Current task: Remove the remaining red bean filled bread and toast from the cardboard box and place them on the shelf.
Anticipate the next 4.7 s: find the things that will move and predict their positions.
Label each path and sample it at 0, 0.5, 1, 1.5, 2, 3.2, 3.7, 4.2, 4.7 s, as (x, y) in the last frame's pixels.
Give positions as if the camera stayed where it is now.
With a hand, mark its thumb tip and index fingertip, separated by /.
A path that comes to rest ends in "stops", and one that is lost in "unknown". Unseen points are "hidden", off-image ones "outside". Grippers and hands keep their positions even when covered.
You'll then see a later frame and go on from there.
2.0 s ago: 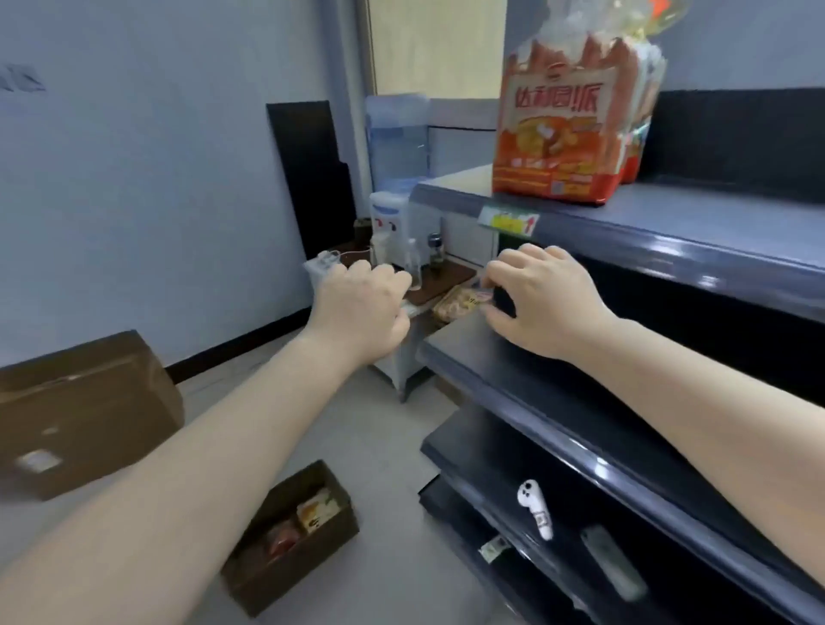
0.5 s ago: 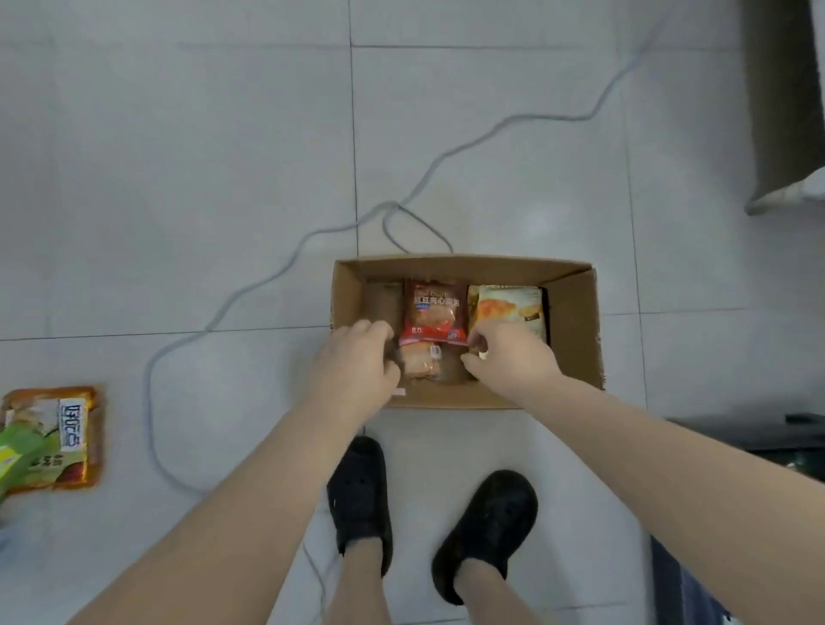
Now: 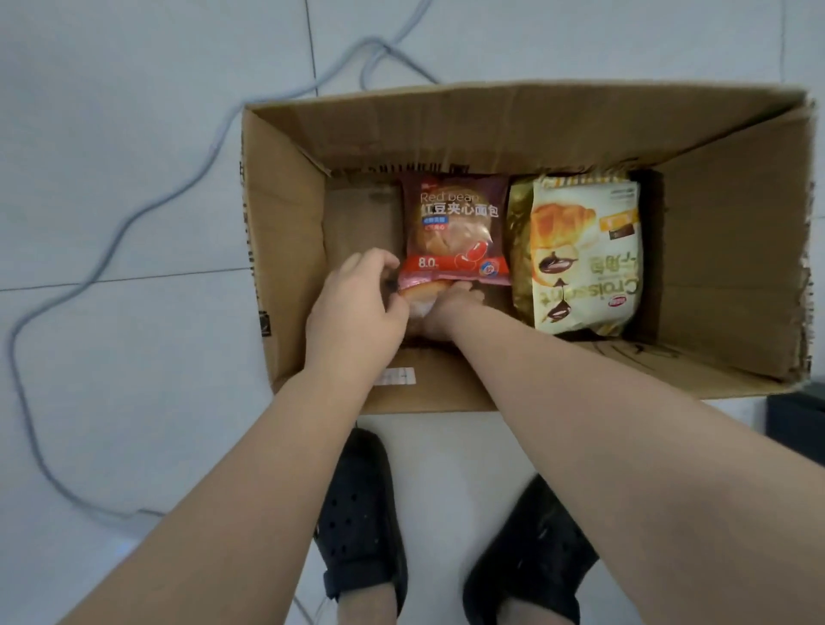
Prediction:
clear pack of buffalo milk toast: (420, 304) (462, 279) (580, 223) (594, 243) hidden hidden hidden hidden hidden
left hand: (395, 285)/(397, 251) (443, 295)/(445, 225) (507, 209)/(507, 210) (480, 234)/(434, 221) unknown
right hand: (383, 317)/(443, 295) (453, 244)/(438, 275) (569, 238)/(562, 220) (592, 249)/(605, 234) unknown

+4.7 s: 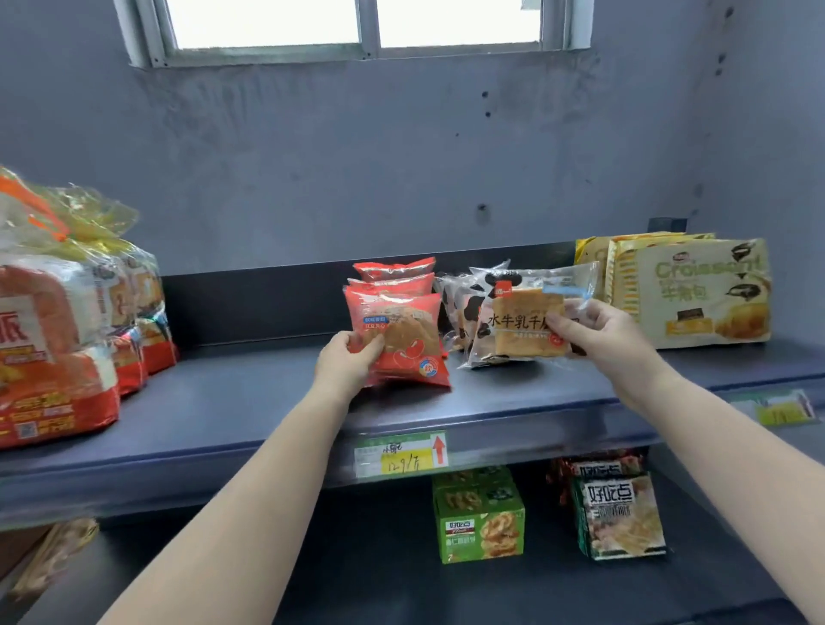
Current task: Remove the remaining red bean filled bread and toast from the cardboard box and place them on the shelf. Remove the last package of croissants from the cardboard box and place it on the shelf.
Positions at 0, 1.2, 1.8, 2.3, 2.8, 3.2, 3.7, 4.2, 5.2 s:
clear pack of buffalo milk toast: (528, 320) (514, 349) hidden hidden hidden hidden hidden hidden hidden
red pack of red bean bread: (401, 338) (410, 361) stops
left hand: (384, 332)/(372, 338) (235, 422)/(234, 426) unknown
right hand: (545, 313)/(547, 309) (507, 329)/(530, 301) outside unknown

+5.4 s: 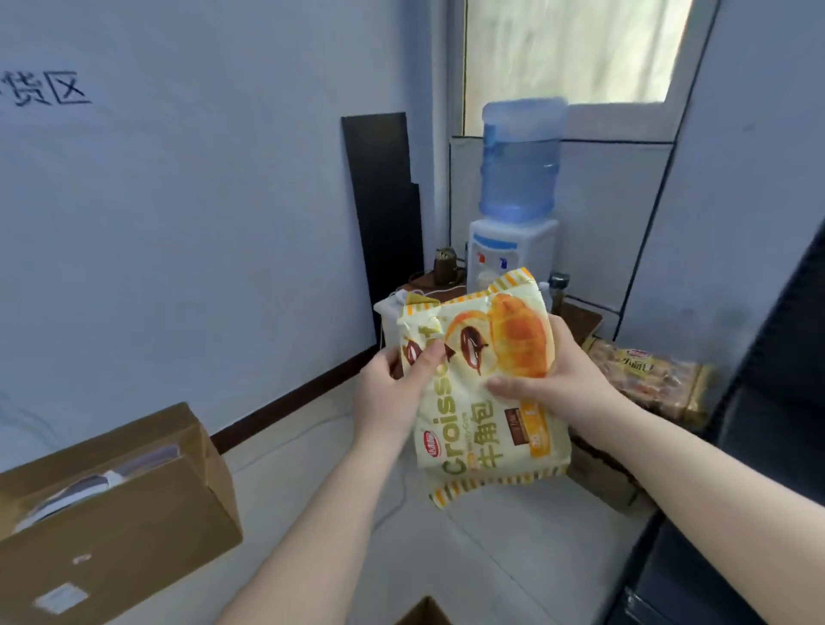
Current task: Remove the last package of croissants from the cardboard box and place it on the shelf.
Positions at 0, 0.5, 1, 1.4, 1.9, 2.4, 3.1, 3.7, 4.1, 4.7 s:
yellow croissant package: (485, 385) outside hidden hidden hidden hidden hidden hidden hidden hidden
left hand: (442, 341)/(434, 356) outside unknown
right hand: (483, 387)/(514, 320) outside unknown

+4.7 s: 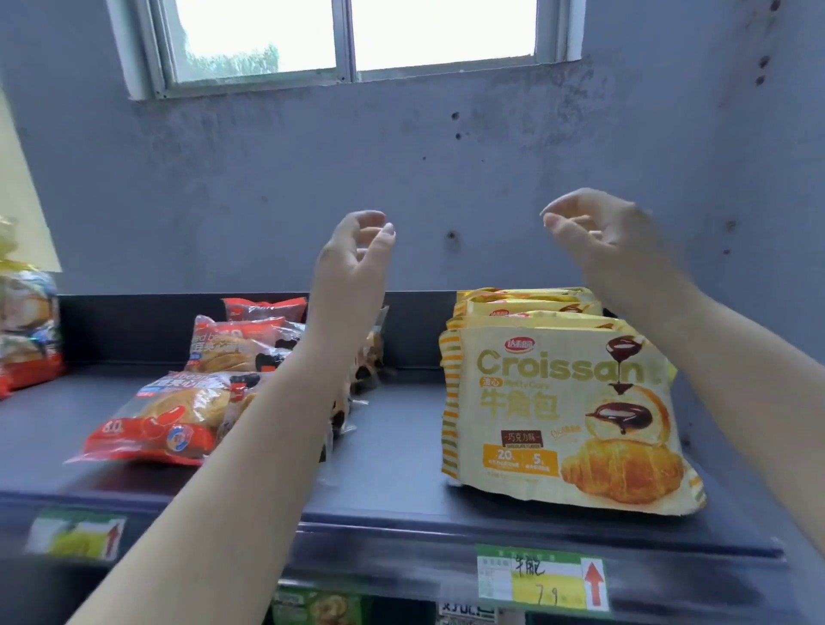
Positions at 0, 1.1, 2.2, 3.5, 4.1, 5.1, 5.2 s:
red pack of red bean bread: (161, 419) (161, 419) (161, 419) (161, 419) (158, 404) (181, 381) (161, 386)
left hand: (382, 222)/(387, 212) (216, 328)/(252, 343) (266, 285)/(298, 317) (167, 327)/(179, 326) (135, 432)/(147, 379) (132, 409)/(127, 338) (105, 402)/(100, 337)
right hand: (548, 208)/(536, 216) (339, 347)/(370, 351) (341, 321)/(351, 325) (164, 319)/(176, 305) (140, 434)/(171, 358) (140, 414)/(161, 346) (108, 415)/(134, 351)

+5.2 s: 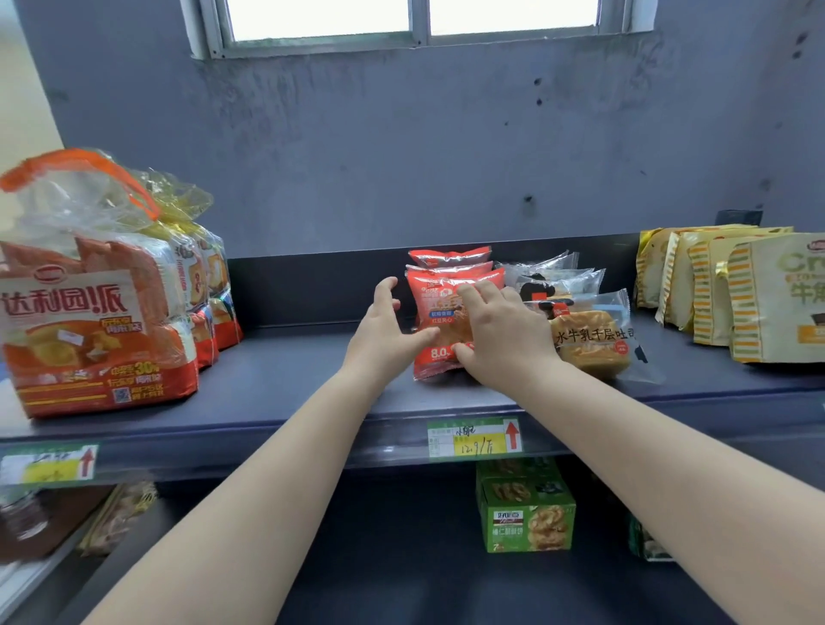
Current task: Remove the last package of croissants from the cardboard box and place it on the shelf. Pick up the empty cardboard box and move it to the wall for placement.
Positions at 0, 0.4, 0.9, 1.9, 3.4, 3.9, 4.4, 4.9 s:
red pack of red bean bread: (447, 320) (467, 322) (467, 322) (467, 322) hidden hidden hidden hidden
left hand: (441, 328)/(397, 275) (287, 349)/(272, 301) (3, 341)/outside outside unknown
right hand: (452, 338)/(458, 282) (319, 353)/(326, 316) (106, 351)/(175, 281) (70, 352)/(136, 301) outside outside outside outside

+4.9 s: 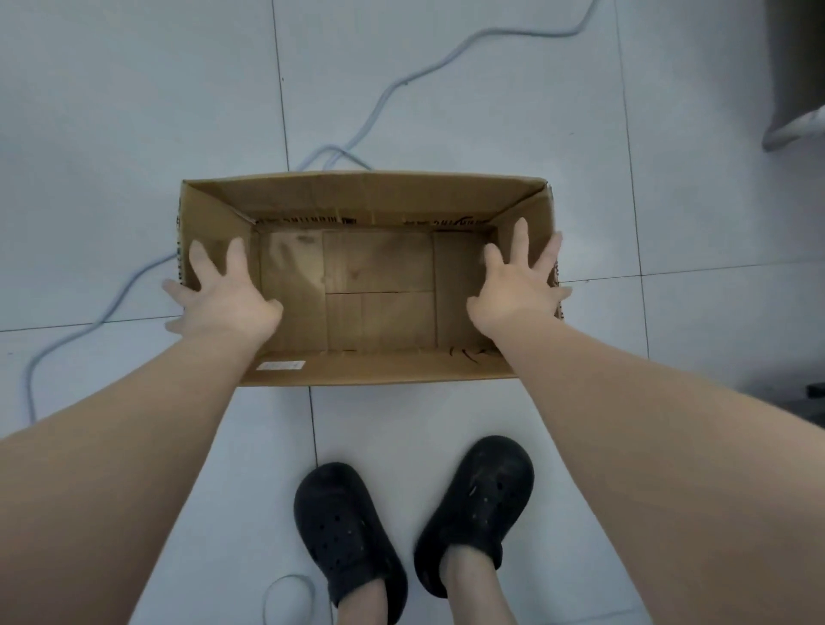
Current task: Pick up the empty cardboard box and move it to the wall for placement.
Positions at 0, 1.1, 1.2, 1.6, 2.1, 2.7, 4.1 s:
small open cardboard box: (370, 280) (221, 82) outside hidden hidden hidden outside
left hand: (269, 301)/(234, 239) outside unknown
right hand: (487, 298)/(491, 253) (450, 64)/(519, 4) outside unknown

